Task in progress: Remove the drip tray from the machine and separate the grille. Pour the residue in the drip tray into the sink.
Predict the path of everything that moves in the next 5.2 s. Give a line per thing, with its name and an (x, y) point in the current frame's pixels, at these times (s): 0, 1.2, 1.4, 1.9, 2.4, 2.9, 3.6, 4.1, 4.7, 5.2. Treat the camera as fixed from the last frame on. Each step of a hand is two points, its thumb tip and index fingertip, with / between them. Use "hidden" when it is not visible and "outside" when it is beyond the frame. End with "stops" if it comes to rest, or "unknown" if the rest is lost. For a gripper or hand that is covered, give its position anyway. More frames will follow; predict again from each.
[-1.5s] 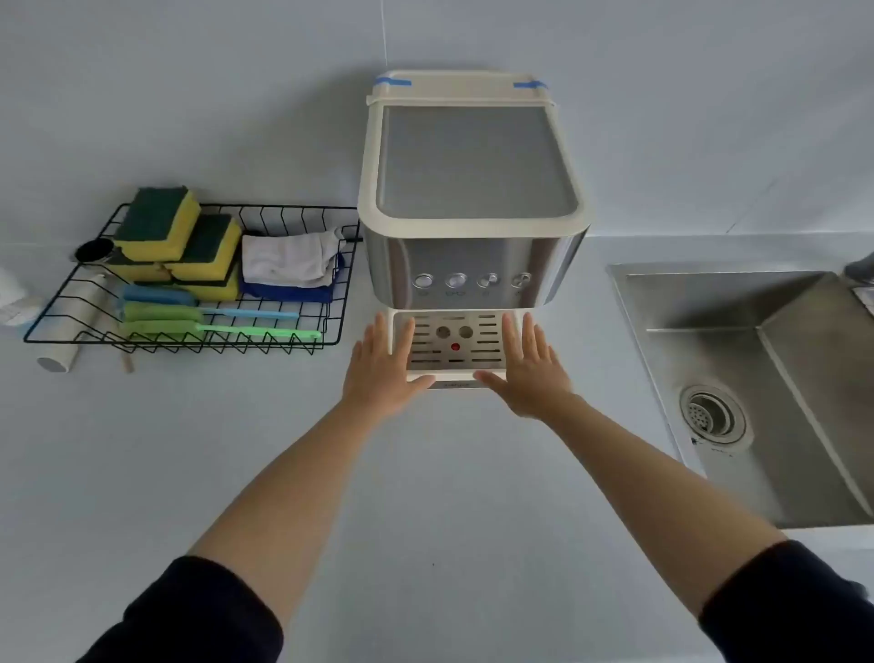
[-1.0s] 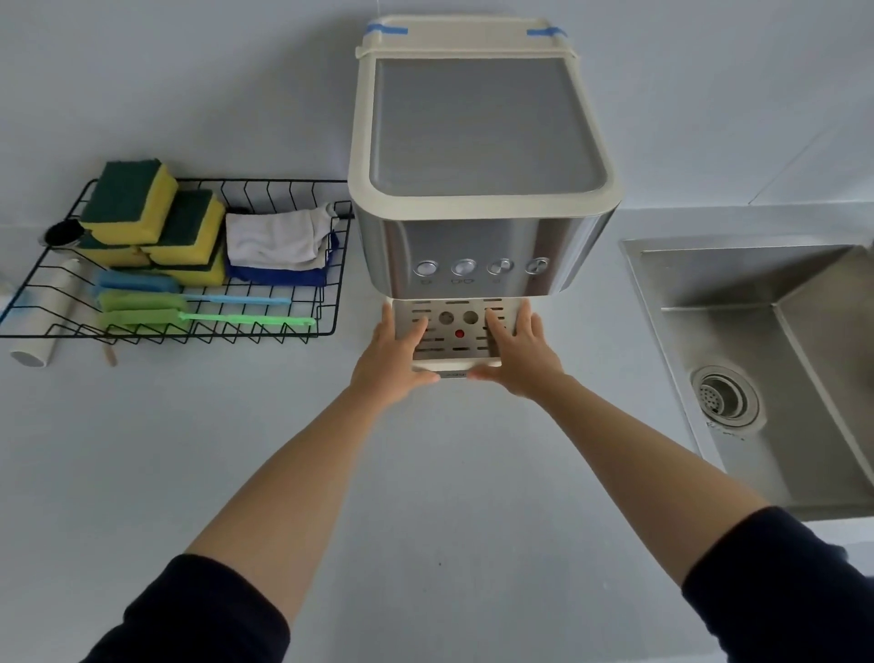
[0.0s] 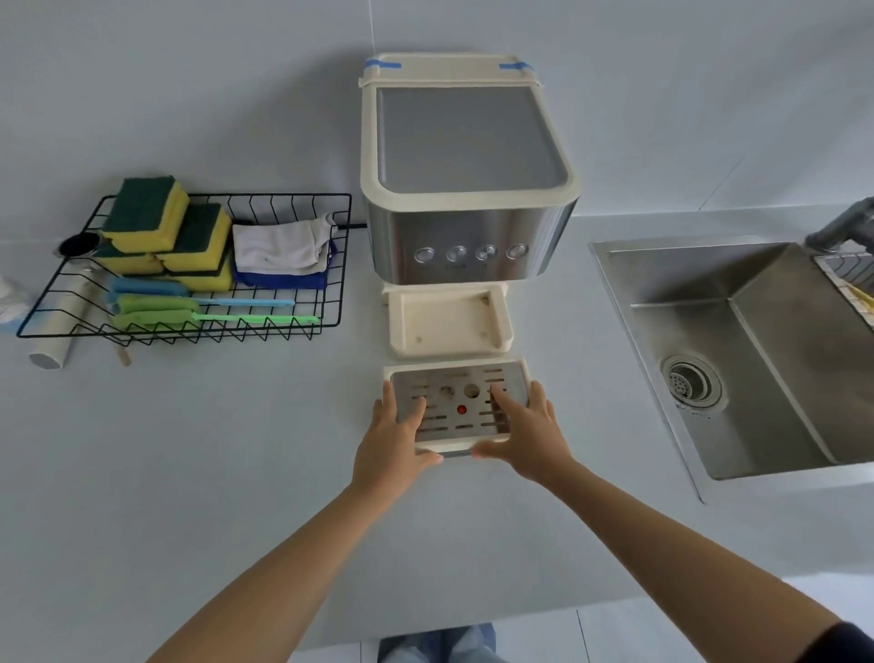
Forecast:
cream drip tray: (457, 409) (453, 454) (453, 454) (453, 454) (453, 454) (453, 454) (453, 454) (453, 454) (459, 452) (461, 447)
slotted metal grille: (457, 401) (453, 449) (454, 447) (456, 446) (500, 411) (591, 371) (588, 380) stops
left hand: (443, 448)/(421, 387) (441, 469)/(435, 424) (446, 474)/(444, 425) (448, 476)/(447, 429) (494, 436)/(497, 389) (584, 391)/(573, 358) (578, 400)/(566, 360) (532, 395)/(516, 336) (454, 482)/(387, 388) (446, 496)/(390, 384)
right hand: (469, 448)/(491, 380) (466, 472)/(471, 427) (465, 476)/(463, 432) (464, 475)/(467, 434) (510, 439)/(510, 399) (598, 396)/(592, 360) (598, 402)/(588, 363) (567, 414)/(569, 336) (514, 487)/(524, 376) (509, 501)/(529, 380)

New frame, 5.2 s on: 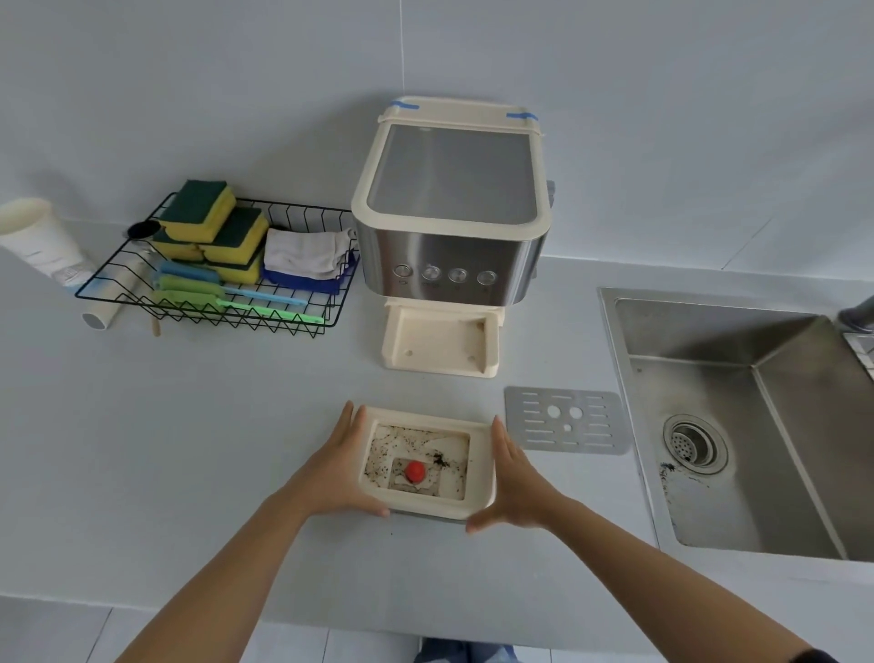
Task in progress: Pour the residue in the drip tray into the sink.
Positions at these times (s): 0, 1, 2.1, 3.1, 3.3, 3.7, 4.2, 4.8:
cream drip tray: (423, 465) (600, 416) (826, 393) (798, 362) (790, 358) (785, 371) (795, 373) (814, 391)
left hand: (397, 508)/(366, 393) (576, 451)/(548, 355) (859, 425)/(775, 340) (811, 356)/(739, 299) (794, 334)/(725, 292) (790, 325)/(716, 338) (795, 322)/(717, 336) (813, 350)/(776, 381)
right hand: (457, 523)/(499, 410) (642, 479)/(683, 378) outside/(862, 364) (873, 402)/(825, 376) (859, 384)/(817, 386) (841, 369)/(822, 391) (864, 356)/(836, 389) (871, 372)/(869, 409)

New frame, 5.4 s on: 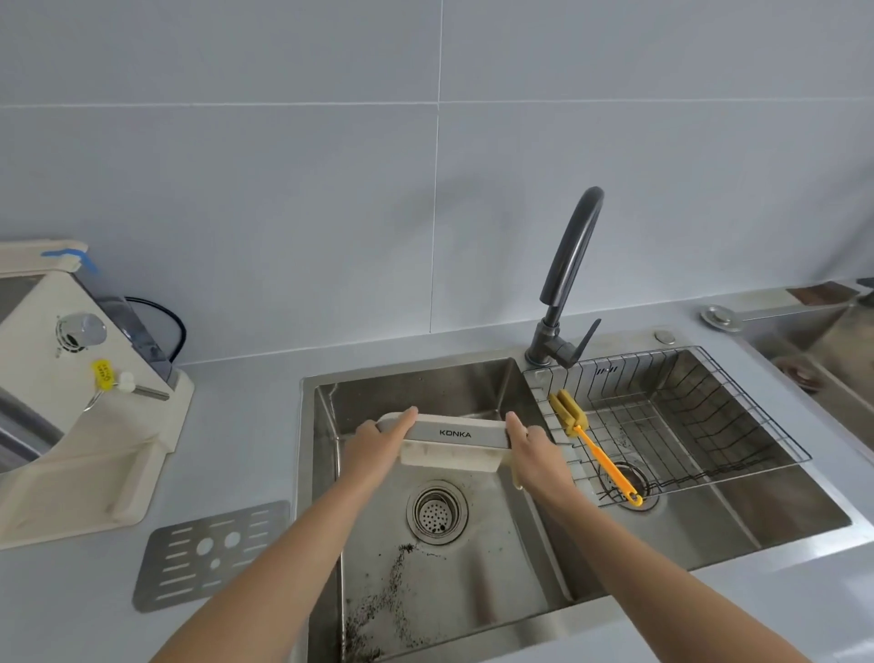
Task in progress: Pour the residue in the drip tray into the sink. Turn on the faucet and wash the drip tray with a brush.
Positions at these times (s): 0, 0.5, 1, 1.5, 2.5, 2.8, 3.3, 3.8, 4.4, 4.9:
cream drip tray: (452, 440) (445, 431) (435, 403) (466, 414) (515, 396) (512, 396) (506, 400) (495, 407) (495, 412) (490, 422)
left hand: (411, 407)/(395, 431) (409, 409)/(394, 420) (401, 393)/(359, 349) (413, 392)/(414, 403) (466, 386)/(460, 392) (464, 385)/(458, 389) (456, 387)/(454, 391) (443, 396)/(442, 397) (444, 399)/(442, 403) (438, 408)/(437, 409)
right hand: (509, 420)/(509, 439) (504, 397)/(501, 426) (491, 405)/(503, 405) (519, 414)/(516, 394) (593, 303)/(592, 330) (593, 323)/(583, 333) (599, 333)/(591, 330) (601, 333)/(594, 331) (589, 367)/(582, 378) (601, 460)/(592, 447)

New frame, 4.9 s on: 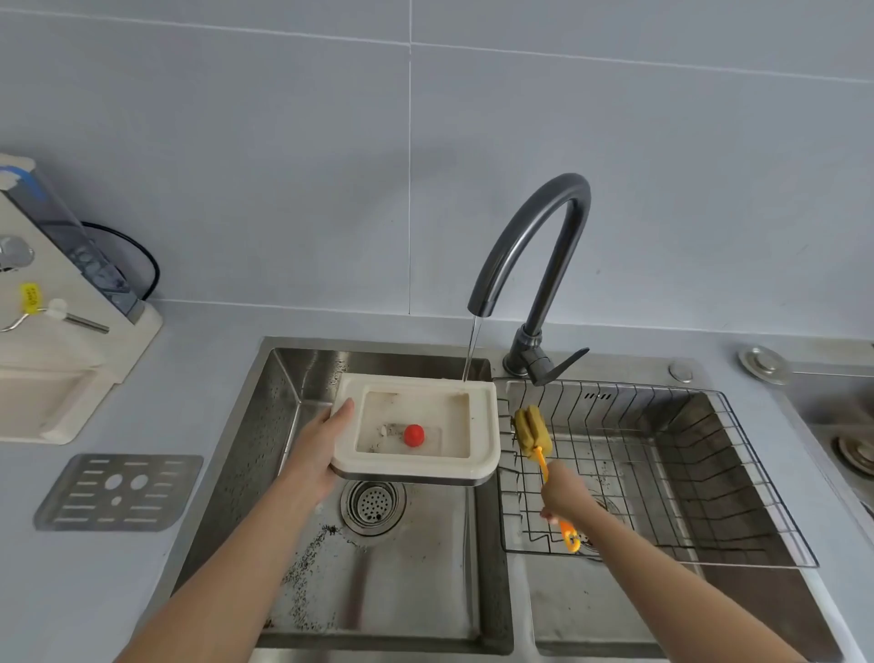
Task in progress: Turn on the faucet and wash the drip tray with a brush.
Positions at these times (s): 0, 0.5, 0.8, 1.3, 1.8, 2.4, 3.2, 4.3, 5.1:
cream drip tray: (415, 428) (410, 430) (412, 419) (417, 405) (456, 409) (487, 403) (463, 392) (446, 380) (511, 393)
yellow sponge brush with orange handle: (544, 470) (535, 416) (520, 417) (529, 436) (529, 412) (499, 389) (464, 403) (503, 396) (517, 405)
left hand: (356, 401)/(361, 401) (351, 402)/(358, 399) (351, 393)/(358, 388) (359, 382)/(367, 376) (396, 384)/(409, 381) (429, 360)/(443, 353) (414, 342)/(422, 333) (396, 336)/(401, 326) (466, 338)/(473, 333)
right hand: (547, 497)/(545, 479) (568, 458)/(548, 424) (587, 489)/(544, 436) (594, 475)/(548, 443) (593, 456)/(545, 401) (570, 435)/(519, 379) (542, 420)/(479, 390) (582, 402)/(519, 385) (603, 419)/(531, 396)

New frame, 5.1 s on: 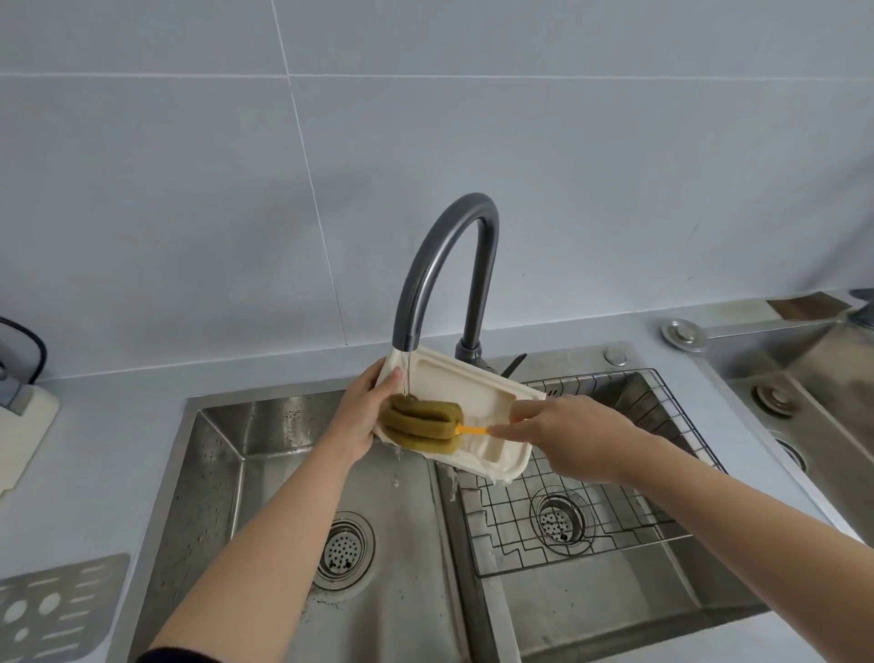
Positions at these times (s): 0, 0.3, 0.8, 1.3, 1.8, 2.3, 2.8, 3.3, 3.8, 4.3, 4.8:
cream drip tray: (457, 414) (431, 410) (403, 418) (363, 413) (346, 415) (348, 414) (371, 410) (350, 410) (381, 416) (387, 418) (392, 419)
yellow sponge brush with orange handle: (463, 429) (484, 429) (428, 401) (422, 415) (418, 460) (452, 464) (458, 457) (519, 421) (539, 492) (509, 487) (505, 483)
left hand: (403, 367)/(411, 360) (375, 372)/(382, 363) (343, 378)/(348, 366) (299, 384)/(303, 369) (287, 390)/(285, 371) (295, 390)/(289, 371) (313, 383)/(308, 364) (281, 395)/(282, 385) (305, 400)/(318, 393) (315, 400)/(327, 397) (322, 402)/(332, 399)
right hand: (547, 428)/(476, 417) (569, 409)/(492, 412) (500, 394)/(449, 385) (508, 417)/(447, 393) (500, 452)/(444, 431) (532, 435)/(466, 426) (541, 446)/(472, 424) (576, 438)/(534, 416) (557, 514)/(536, 490) (512, 501)/(512, 477) (521, 357)/(527, 367)

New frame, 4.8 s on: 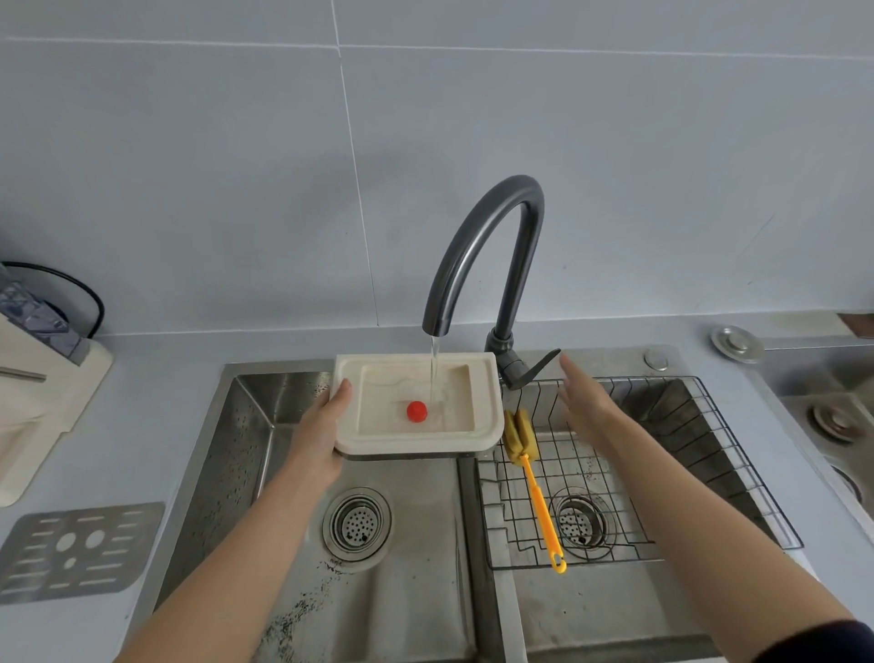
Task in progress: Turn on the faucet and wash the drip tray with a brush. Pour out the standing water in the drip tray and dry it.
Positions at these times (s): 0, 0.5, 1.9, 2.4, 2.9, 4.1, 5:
cream drip tray: (417, 403) (415, 405) (361, 454) (370, 435) (378, 436) (380, 497) (385, 524)
left hand: (350, 380)/(360, 378) (349, 381)/(357, 378) (333, 469)/(293, 414) (345, 433)/(297, 396) (350, 400)/(337, 430) (353, 471)/(333, 494) (357, 495)/(345, 534)
right hand: (554, 353)/(560, 363) (541, 308)/(540, 333) (403, 502)/(408, 424) (407, 447)/(407, 438) (410, 423)/(427, 456) (412, 460)/(440, 496) (419, 485)/(446, 523)

